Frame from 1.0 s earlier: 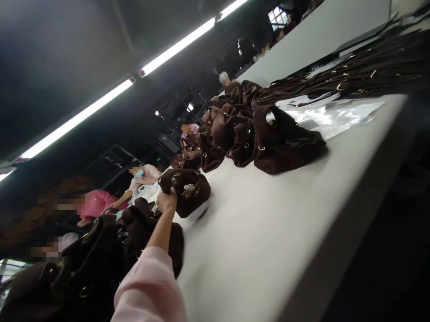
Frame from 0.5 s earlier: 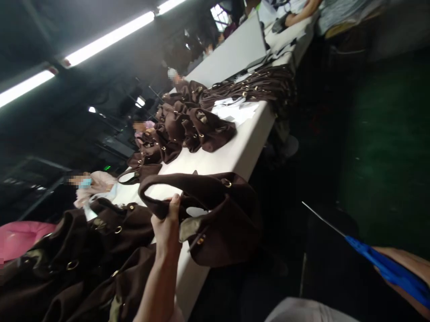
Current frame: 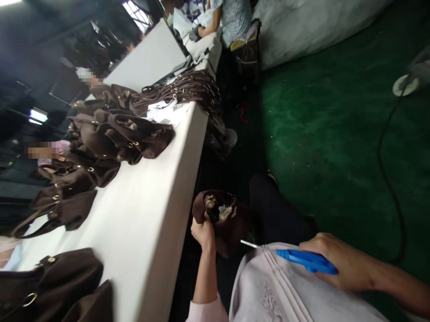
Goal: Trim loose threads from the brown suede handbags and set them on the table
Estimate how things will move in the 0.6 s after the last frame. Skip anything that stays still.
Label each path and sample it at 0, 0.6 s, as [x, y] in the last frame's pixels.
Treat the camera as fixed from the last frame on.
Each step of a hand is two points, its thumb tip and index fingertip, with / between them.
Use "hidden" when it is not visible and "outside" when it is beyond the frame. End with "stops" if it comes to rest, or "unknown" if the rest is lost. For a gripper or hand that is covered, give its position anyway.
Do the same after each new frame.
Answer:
brown suede handbag: [222, 219] [226, 235]
left hand: [205, 210]/[204, 213] [226, 238]/[225, 241]

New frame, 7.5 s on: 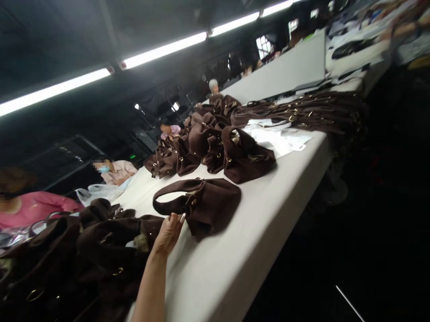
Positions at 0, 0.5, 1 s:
brown suede handbag: [205, 206] [224, 189] [279, 234]
left hand: [182, 207]/[183, 202] [219, 195]/[217, 186] [269, 249]/[258, 232]

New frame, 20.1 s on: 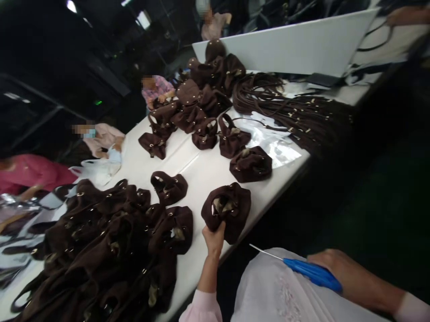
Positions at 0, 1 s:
blue long-nozzle lighter: [308, 270] [349, 257]
brown suede handbag: [227, 210] [281, 241]
left hand: [225, 221]/[222, 220] [281, 249]/[284, 250]
right hand: [309, 276]/[328, 290] [381, 277]/[400, 286]

